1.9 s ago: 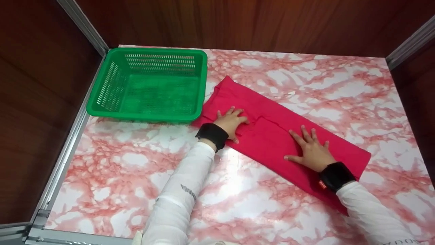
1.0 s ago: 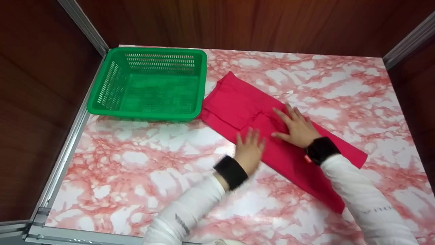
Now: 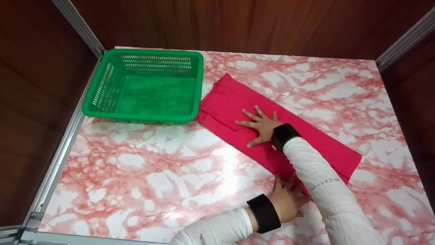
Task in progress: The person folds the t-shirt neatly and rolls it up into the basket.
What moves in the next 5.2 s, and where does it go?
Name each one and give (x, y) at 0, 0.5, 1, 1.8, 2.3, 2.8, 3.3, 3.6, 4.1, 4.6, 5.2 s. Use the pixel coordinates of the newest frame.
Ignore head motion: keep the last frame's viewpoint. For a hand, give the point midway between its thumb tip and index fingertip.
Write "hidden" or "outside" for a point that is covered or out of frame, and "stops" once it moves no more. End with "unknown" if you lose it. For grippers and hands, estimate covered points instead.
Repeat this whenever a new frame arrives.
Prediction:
red t-shirt: (275, 137) (274, 137) (272, 137) (270, 136) (267, 135) (265, 135) (261, 134) (261, 134) (261, 134) (260, 134) (256, 131)
left hand: (310, 202) (307, 200) (308, 193) (295, 201) (286, 199) (276, 198) (268, 196) (279, 191) (306, 195) (301, 194) (290, 195)
right hand: (245, 133) (243, 128) (240, 122) unknown

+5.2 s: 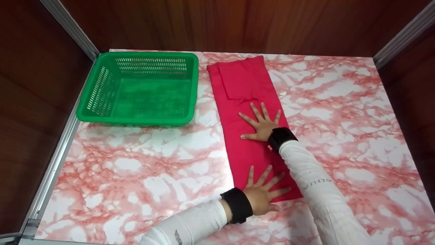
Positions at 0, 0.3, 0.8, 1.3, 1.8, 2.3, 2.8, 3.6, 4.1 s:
red t-shirt: (253, 132) (251, 131) (248, 128) (246, 125) (245, 124) (246, 122) stops
right hand: (244, 123) (242, 120) (239, 116) (237, 113) (237, 111) (237, 110) (255, 135) (275, 177) (274, 174)

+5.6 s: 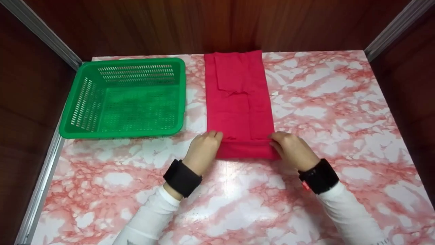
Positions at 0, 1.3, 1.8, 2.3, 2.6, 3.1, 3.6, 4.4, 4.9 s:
red t-shirt: (239, 108) (238, 104) (238, 105) (238, 105) (238, 104) (238, 104) (238, 109) (239, 124) (239, 132)
left hand: (219, 139) (219, 120) (230, 142) (223, 146) (223, 142) (221, 139) (222, 145) (221, 163) (220, 173)
right hand: (273, 141) (265, 123) (262, 138) (263, 144) (264, 141) (265, 137) (266, 145) (268, 164) (269, 175)

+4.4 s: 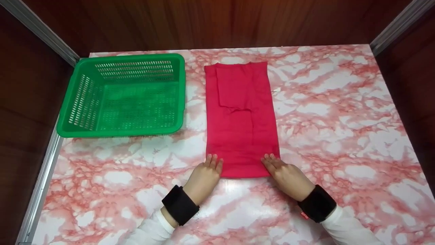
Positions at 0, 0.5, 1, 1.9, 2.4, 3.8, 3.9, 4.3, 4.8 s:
red t-shirt: (241, 122) (241, 130) (242, 137) (242, 142) (242, 139) (241, 121) stops
left hand: (222, 161) (221, 172) (221, 178) (222, 184) (218, 186) (220, 120) stops
right hand: (270, 163) (271, 174) (271, 180) (271, 187) (275, 182) (271, 119) (269, 118) (266, 115) (265, 115)

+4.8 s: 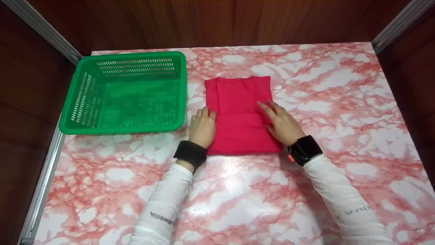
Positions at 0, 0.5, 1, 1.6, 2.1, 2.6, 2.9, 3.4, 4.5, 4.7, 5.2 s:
red t-shirt: (241, 116) (241, 116) (241, 116) (240, 116) (240, 115) (240, 119) (240, 122) (242, 130) (242, 153) (242, 156) (242, 163)
left hand: (218, 117) (233, 137) (227, 143) (225, 139) (224, 136) (224, 138) (225, 144) (225, 152) (224, 178) (224, 181) (224, 190)
right hand: (266, 112) (259, 133) (261, 142) (264, 137) (263, 134) (263, 137) (264, 142) (265, 154) (269, 178) (268, 183) (270, 190)

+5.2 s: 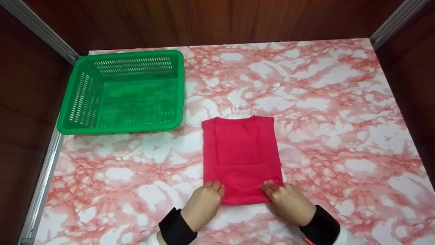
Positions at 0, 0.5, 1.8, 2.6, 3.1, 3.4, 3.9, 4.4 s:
red t-shirt: (241, 161) (241, 161) (243, 133) (241, 123) (241, 124) (241, 128) (242, 145) (240, 151)
left hand: (223, 188) (221, 192) (216, 121) (214, 102) (217, 102) (218, 108) (218, 123) (207, 137)
right hand: (269, 188) (271, 190) (274, 122) (265, 101) (266, 102) (266, 109) (268, 124) (275, 135)

